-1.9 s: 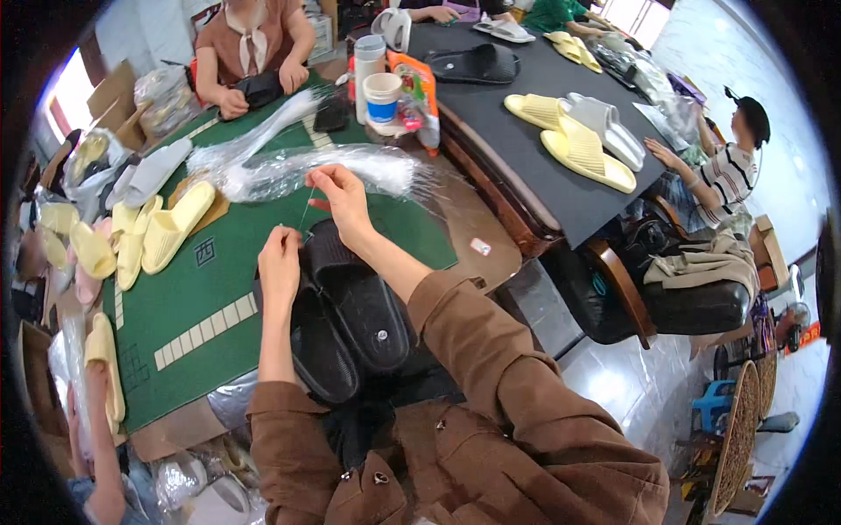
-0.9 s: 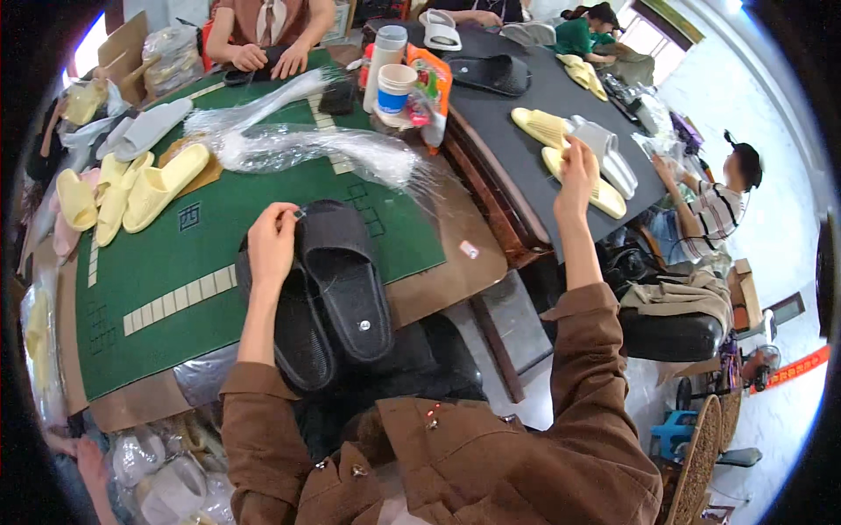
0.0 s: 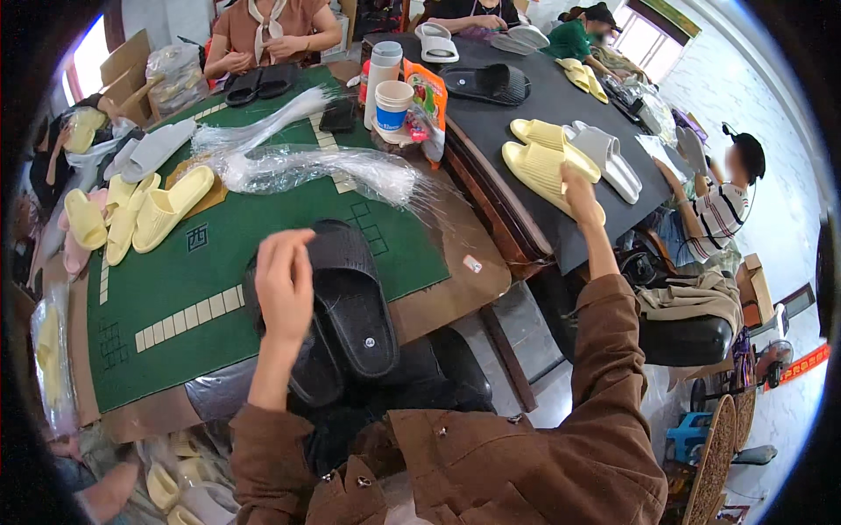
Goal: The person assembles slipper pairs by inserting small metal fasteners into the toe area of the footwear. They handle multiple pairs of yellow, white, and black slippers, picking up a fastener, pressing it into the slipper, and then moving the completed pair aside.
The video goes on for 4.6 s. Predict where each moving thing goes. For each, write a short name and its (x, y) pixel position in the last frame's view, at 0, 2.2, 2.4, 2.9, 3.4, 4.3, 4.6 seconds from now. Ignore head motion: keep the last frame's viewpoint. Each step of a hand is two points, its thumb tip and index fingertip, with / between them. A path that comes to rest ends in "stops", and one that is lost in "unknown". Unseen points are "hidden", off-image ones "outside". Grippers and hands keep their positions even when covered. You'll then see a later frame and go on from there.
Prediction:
pair of black slippers: (328, 312) (109, 351) stops
pair of yellow slippers: (552, 165) (280, 292) (282, 292) (296, 306) (296, 319) stops
clear plastic loop fastener: hidden hidden hidden (291, 284) (289, 260) (318, 350) (318, 343)
left hand: (300, 247)/(305, 235) (109, 351)/(104, 336) (215, 295)/(207, 274) (296, 272)/(287, 251) (297, 290)/(288, 262) (307, 358)/(304, 372) (304, 366)/(301, 381)
right hand: (560, 167)/(558, 174) (267, 280)/(289, 270) (284, 278)/(289, 267) (303, 245)/(285, 250) (305, 205)/(291, 209) (330, 323)/(324, 321) (330, 309)/(327, 300)

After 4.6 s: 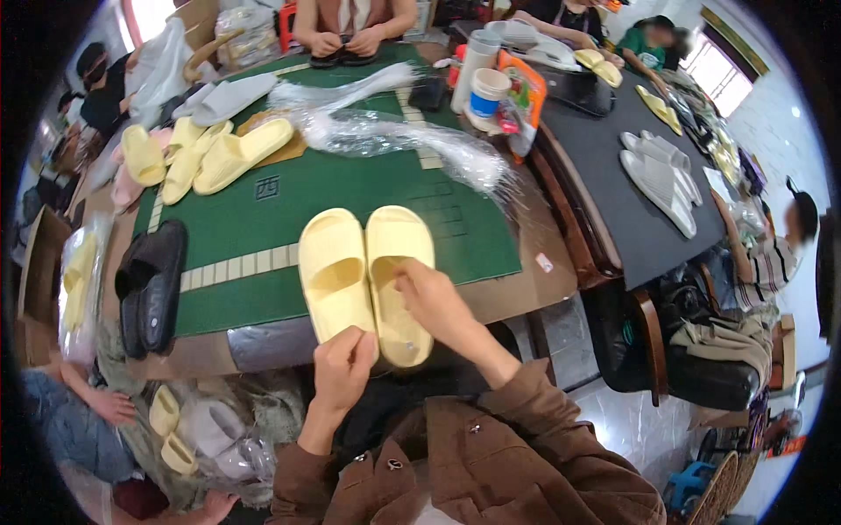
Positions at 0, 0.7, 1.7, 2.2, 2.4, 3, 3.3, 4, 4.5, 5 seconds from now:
clear plastic loop fastener: (385, 312) hidden (374, 178) (364, 188) (355, 197) stops
left hand: (368, 333)/(360, 348) (380, 288)/(352, 252) (386, 271)/(361, 254) (373, 268)/(359, 263) (347, 235)/(342, 233) (340, 203)/(343, 201) (337, 202)/(338, 204) stops
right hand: (402, 281)/(399, 272) (388, 285)/(384, 267) (373, 203)/(372, 196) (364, 190)/(364, 190) (363, 186)/(364, 185) (377, 181)/(376, 169) (365, 191)/(363, 189) (371, 186)/(368, 183) (369, 189)/(366, 188) (381, 180)/(376, 183)

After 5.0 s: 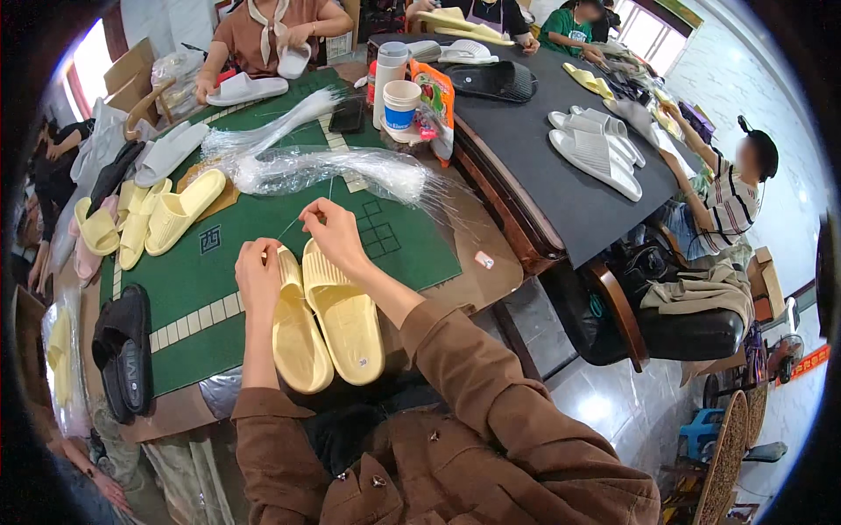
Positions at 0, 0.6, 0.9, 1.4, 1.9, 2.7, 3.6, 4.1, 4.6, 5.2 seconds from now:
pair of yellow slippers: (323, 315) (323, 315) (323, 315) (323, 315) (323, 315) (323, 315) (319, 308) (314, 311) (276, 308) (166, 322)
pair of light gray slippers: (595, 150) (595, 150) (595, 150) (596, 153) (563, 188) (565, 169) (565, 191) (418, 277) (396, 283) (328, 306)
left hand: (270, 246)/(273, 243) (274, 247)/(277, 242) (296, 260)/(291, 242) (319, 301)/(309, 267) (315, 301)/(307, 265) (319, 302)/(310, 267) (340, 301)/(316, 259) (354, 335)/(330, 299) (305, 318)/(286, 293) (168, 335)/(161, 314)
right hand: (309, 212)/(306, 215) (465, 186)/(458, 174) (585, 171)/(585, 161) (603, 171)/(609, 171) (562, 215)/(570, 218) (587, 168)/(586, 155) (576, 182)/(582, 184) (438, 264)/(449, 261) (404, 277)/(416, 273) (322, 296)/(344, 293)

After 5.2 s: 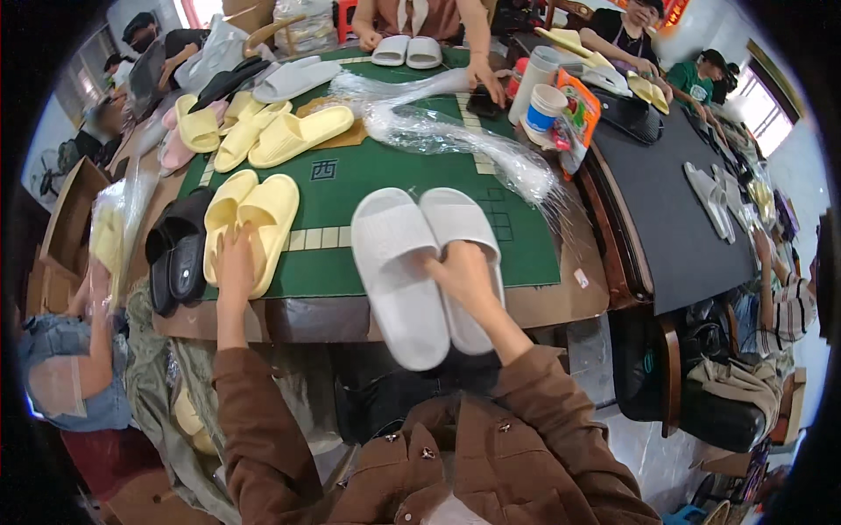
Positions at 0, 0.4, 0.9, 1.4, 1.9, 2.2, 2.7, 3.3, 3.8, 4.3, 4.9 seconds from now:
pair of light gray slippers: (426, 270) (405, 269) (416, 281) stops
clear plastic loop fastener: hidden hidden hidden (455, 290) (438, 300) (410, 313) (409, 330) (412, 395) (410, 287) (410, 199) (411, 197)
left hand: (246, 245)/(246, 223) (372, 233)/(374, 215) (388, 249)/(391, 229) (451, 323)/(478, 308) (388, 318)/(408, 298) (322, 313)/(337, 298) (327, 301)/(294, 271) (394, 308)/(397, 303) (399, 303)/(390, 277) (441, 288)/(414, 275) (430, 267)/(410, 264)
right hand: (426, 260)/(445, 264) (401, 262)/(419, 255) (451, 280)/(431, 260) (456, 266)/(437, 243) (473, 277)/(455, 262) (485, 305)/(466, 301) (485, 313)/(472, 318) (444, 303)/(428, 277) (446, 282)/(452, 255) (414, 238)/(421, 258) (435, 276)/(438, 258)

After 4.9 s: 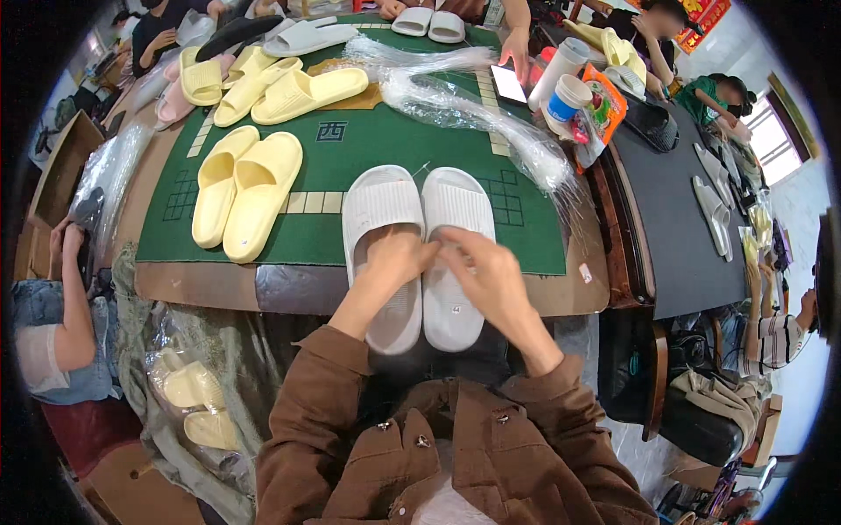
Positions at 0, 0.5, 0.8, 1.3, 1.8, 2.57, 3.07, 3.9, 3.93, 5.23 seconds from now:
clear plastic loop fastener: (423, 168) (405, 167) (405, 168) (422, 169) stops
left hand: (436, 243)/(414, 238) (436, 248)/(411, 241) (434, 242)/(411, 233) (435, 238)/(410, 233) (444, 239)/(411, 230) (425, 177)/(422, 172) (412, 165)/(407, 165) (413, 171)/(412, 168) (413, 171)/(411, 168) (409, 161)/(407, 161)
right hand: (446, 253)/(449, 234) (408, 166)/(412, 164) (404, 166)/(410, 164) (424, 174)/(433, 170) (431, 166)/(436, 172) (438, 157)/(441, 165) (427, 176)/(430, 174) (430, 171)/(433, 168) stops

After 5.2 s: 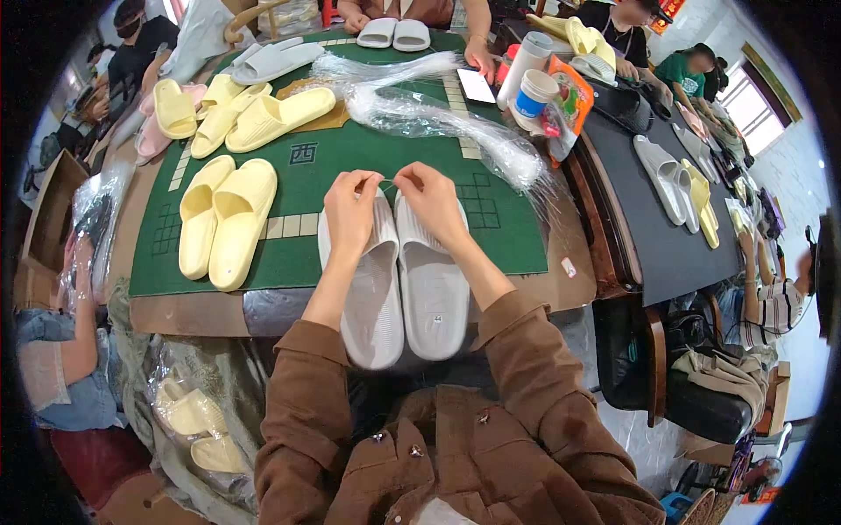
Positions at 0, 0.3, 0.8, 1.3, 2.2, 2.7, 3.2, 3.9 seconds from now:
clear plastic loop fastener: (388, 181) (388, 186) (386, 184) (384, 183) (386, 181) (380, 175) (382, 179) (368, 174)
right hand: (398, 180)/(402, 179) (393, 186)/(394, 184) (389, 185)/(389, 184) (397, 176)/(397, 174) (451, 151)/(438, 151) (397, 171)/(391, 168) (390, 184)/(392, 177) (393, 185)/(394, 180)

